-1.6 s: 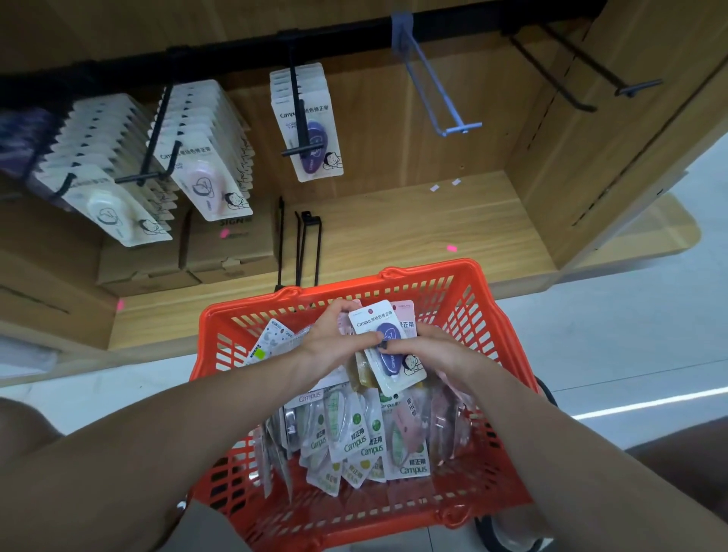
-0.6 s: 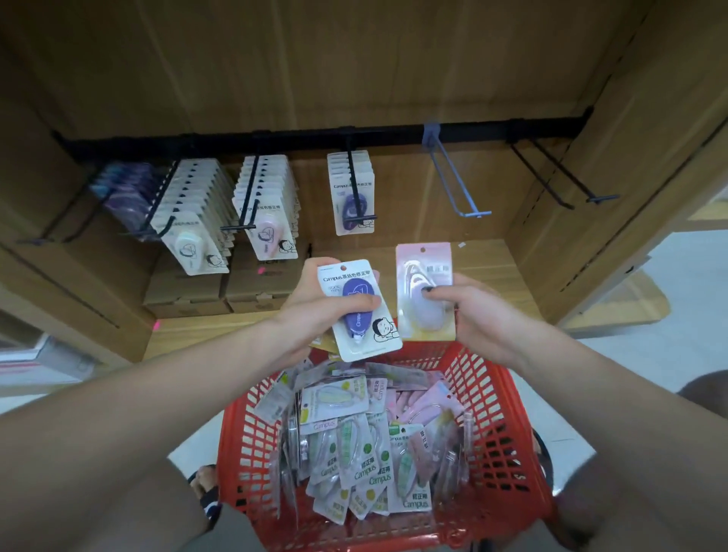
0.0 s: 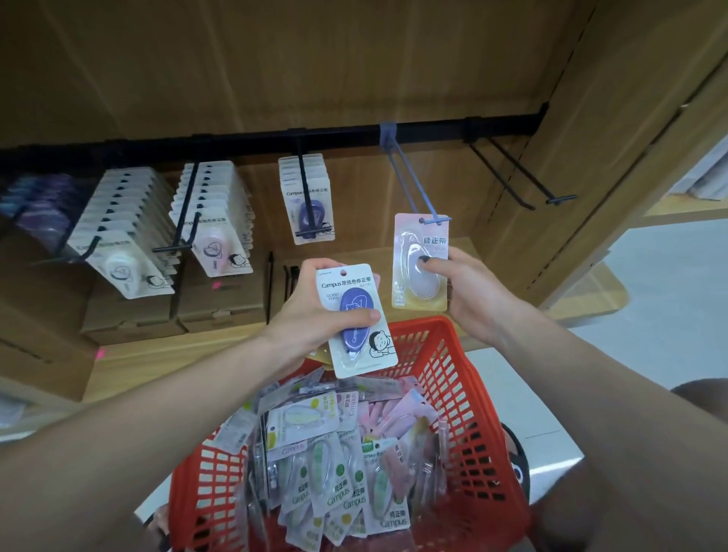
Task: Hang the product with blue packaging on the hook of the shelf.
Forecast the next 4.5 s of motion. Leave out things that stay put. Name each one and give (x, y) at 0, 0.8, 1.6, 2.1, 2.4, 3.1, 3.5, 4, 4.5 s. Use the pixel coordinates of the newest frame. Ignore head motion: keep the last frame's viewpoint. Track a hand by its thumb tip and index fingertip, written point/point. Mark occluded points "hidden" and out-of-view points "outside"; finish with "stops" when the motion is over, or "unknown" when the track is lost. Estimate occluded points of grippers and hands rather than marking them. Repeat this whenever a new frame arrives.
blue correction tape on white card: (356, 320) (357, 297) (340, 297) (349, 304) (344, 298) (345, 292) (350, 285) (334, 284) (333, 288)
pink and yellow correction tape pack: (420, 262) (402, 206) (389, 172) (389, 172) (389, 172) (389, 172) (389, 172) hidden hidden
pink and yellow correction tape pack: hidden hidden (361, 262) (399, 296) (420, 277) (423, 255) (411, 232) (390, 186) (386, 181)
left hand: (371, 323)/(345, 280) (371, 297)/(348, 256) (362, 291)/(330, 252) (372, 298)/(345, 265) (369, 290)/(352, 263) (365, 275)/(355, 255) (370, 271)/(365, 249) (350, 272)/(343, 249) (351, 282)/(344, 253)
right hand: (419, 266)/(413, 254) (398, 211)/(403, 221) (358, 277)/(340, 289) (405, 304)/(398, 296) (430, 278)/(414, 271) (423, 261)/(416, 244) (411, 232)/(410, 233) (387, 194)/(394, 205) (385, 272)/(362, 278)

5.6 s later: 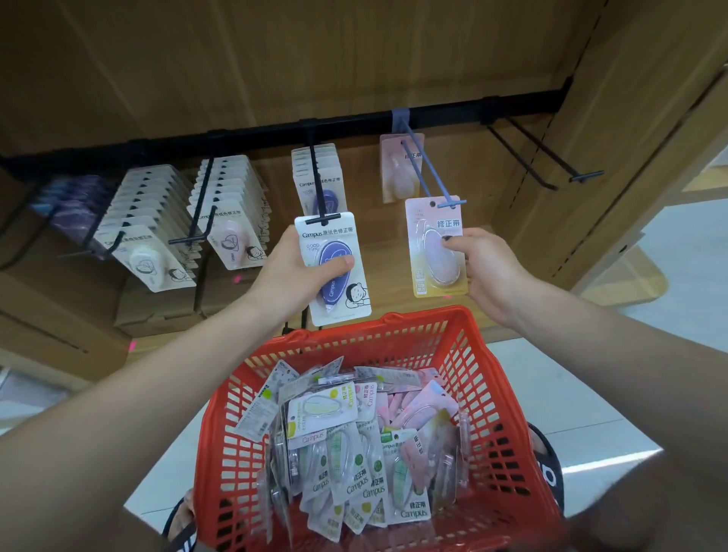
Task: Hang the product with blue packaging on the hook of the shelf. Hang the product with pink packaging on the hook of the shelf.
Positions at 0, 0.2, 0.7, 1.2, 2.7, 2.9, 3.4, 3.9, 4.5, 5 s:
blue correction tape on white card: (333, 269) (336, 266) (331, 264) (319, 220) (324, 214) stops
pink and yellow correction tape pack: (436, 247) (438, 248) (428, 233) (413, 193) (403, 177) stops
pink and yellow correction tape pack: (416, 460) (416, 460) (416, 460) (416, 460) (416, 460) (424, 472) (421, 473) (423, 445) (386, 420) (372, 417)
pink and yellow correction tape pack: hidden hidden hidden hidden hidden hidden hidden hidden (449, 480) (425, 426)
left hand: (351, 257)/(330, 232) (354, 255)/(336, 231) (348, 253)/(327, 235) (328, 219)/(310, 216) (336, 480)/(355, 427) (356, 494)/(356, 432) (363, 451)/(328, 425) (415, 461)/(398, 418) (376, 403)/(372, 392) (369, 389)/(378, 397)
right hand: (441, 242)/(437, 234) (443, 244)/(440, 233) (432, 233)/(428, 227) (417, 194)/(416, 194) (422, 469)/(405, 424) (419, 459)/(415, 429) (430, 452)/(418, 424) (426, 433)/(439, 437) (461, 483)/(450, 467) (429, 417)/(416, 410)

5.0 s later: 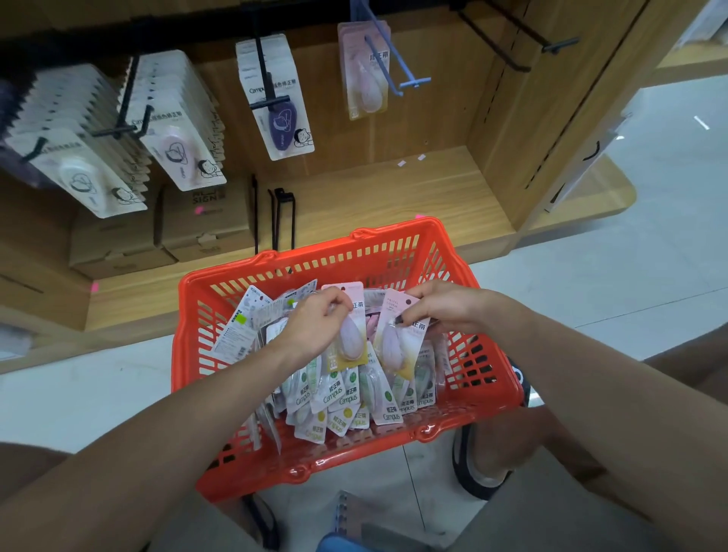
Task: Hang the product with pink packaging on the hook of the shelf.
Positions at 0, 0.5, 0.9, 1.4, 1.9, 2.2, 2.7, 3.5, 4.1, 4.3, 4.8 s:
pink and yellow correction tape pack: (346, 327) (345, 333) (292, 322) (284, 343) (300, 344) (302, 343) (303, 342) (311, 348) (320, 316) (338, 296) (318, 291)
pink and yellow correction tape pack: (399, 335) (374, 316) (296, 298) (286, 320) (305, 322) (306, 322) (307, 321) (317, 327) (321, 294) (336, 265) (320, 247)
pink and light blue correction tape pack: (396, 320) (396, 320) (396, 320) (396, 320) (396, 320) (396, 320) (396, 320) (398, 323) (399, 258) (387, 237) (410, 237)
left hand: (343, 303)/(352, 311) (378, 309)/(363, 305) (306, 291)/(296, 275) (290, 308)/(282, 292) (311, 311)/(302, 298) (311, 311)/(302, 299) (320, 312)/(306, 297) (326, 325)/(319, 298) (332, 282)/(318, 268) (355, 239)/(343, 234) (319, 220)/(326, 209)
right hand: (403, 326)/(390, 321) (385, 301)/(373, 295) (391, 296)/(390, 295) (396, 357)/(401, 345) (372, 316)/(371, 317) (374, 316)/(373, 296) (393, 324)/(399, 320) (409, 320)/(406, 301) (420, 257)/(420, 251) (415, 246)/(405, 232) (438, 214)/(409, 213)

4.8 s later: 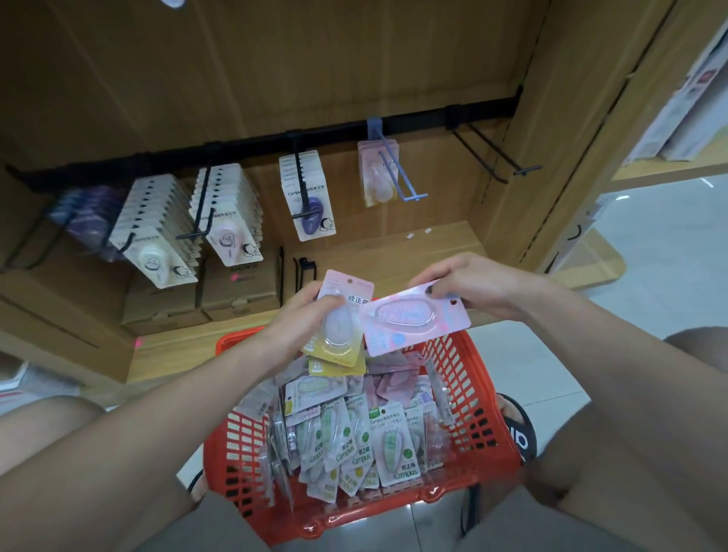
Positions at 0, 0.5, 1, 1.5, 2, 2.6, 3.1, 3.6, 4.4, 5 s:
pink and yellow correction tape pack: (337, 357) (340, 361) (343, 362) (346, 346) (346, 325) (338, 312) (342, 305) (364, 284) (398, 268) (407, 230)
pink and yellow correction tape pack: (339, 318) (342, 324) (347, 291) (359, 318) (388, 285) (412, 228) (398, 214) (379, 167) stops
pink and light blue correction tape pack: (412, 318) (398, 310) (372, 323) (359, 282) (349, 270) (347, 258) (352, 254) (352, 238) (365, 246) (360, 243)
left hand: (339, 297)/(345, 288) (348, 298)/(348, 294) (379, 316)/(366, 294) (358, 275)/(365, 274) (346, 266)/(354, 267) (352, 255)/(358, 250) (358, 257)/(362, 249) (353, 241)/(357, 233) (358, 250)/(367, 241) (359, 247)/(365, 233)
right hand: (436, 295)/(412, 294) (398, 279)/(404, 278) (371, 274)/(381, 271) (393, 274)/(381, 282) (400, 282)/(394, 273) (415, 222)/(411, 222) (404, 209)/(402, 218) (400, 211)/(401, 219) (403, 262)/(392, 262) (416, 229)/(404, 224)

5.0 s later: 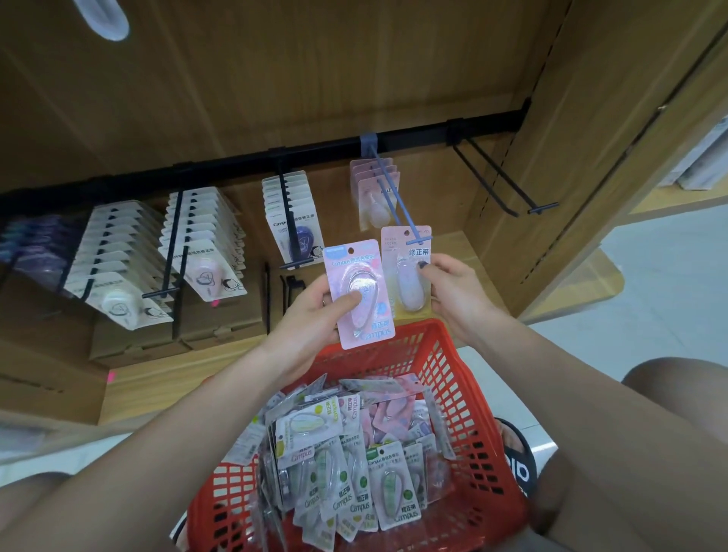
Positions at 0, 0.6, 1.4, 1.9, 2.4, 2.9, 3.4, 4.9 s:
pink and yellow correction tape pack: (408, 271) (399, 267) (414, 277) (390, 228) (381, 210) stops
pink and light blue correction tape pack: (358, 293) (363, 282) (372, 281) (365, 277) (370, 284) (436, 223) (521, 108) (490, 4)
left hand: (356, 293)/(362, 275) (361, 282)/(363, 264) (369, 282)/(375, 264) (364, 277)/(368, 262) (365, 287)/(371, 270) (434, 223)/(440, 199) outside outside
right hand: (418, 268)/(404, 261) (411, 261)/(400, 261) (421, 271)/(408, 268) (404, 229)/(402, 232) (415, 240)/(414, 245) (462, 238)/(434, 231) (547, 129)/(524, 108) outside/(488, 1)

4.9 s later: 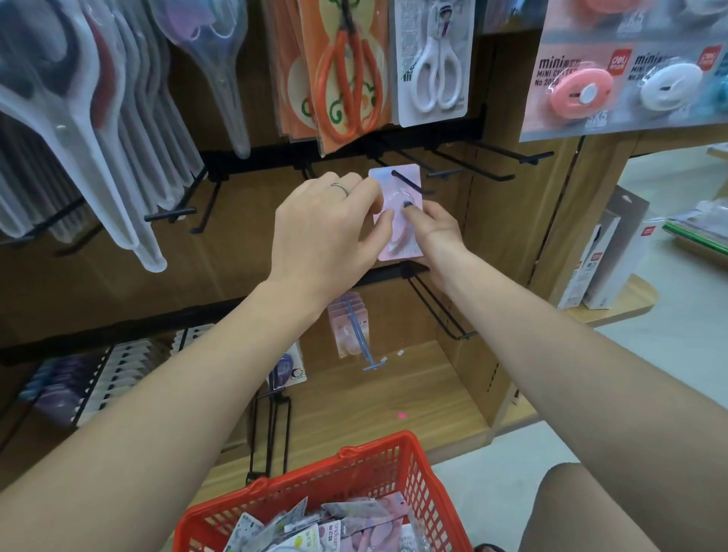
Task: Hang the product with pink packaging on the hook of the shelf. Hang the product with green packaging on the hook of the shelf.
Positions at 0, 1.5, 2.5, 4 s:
left hand: (382, 201)/(362, 214) outside outside outside
right hand: (405, 209)/(399, 210) outside outside outside

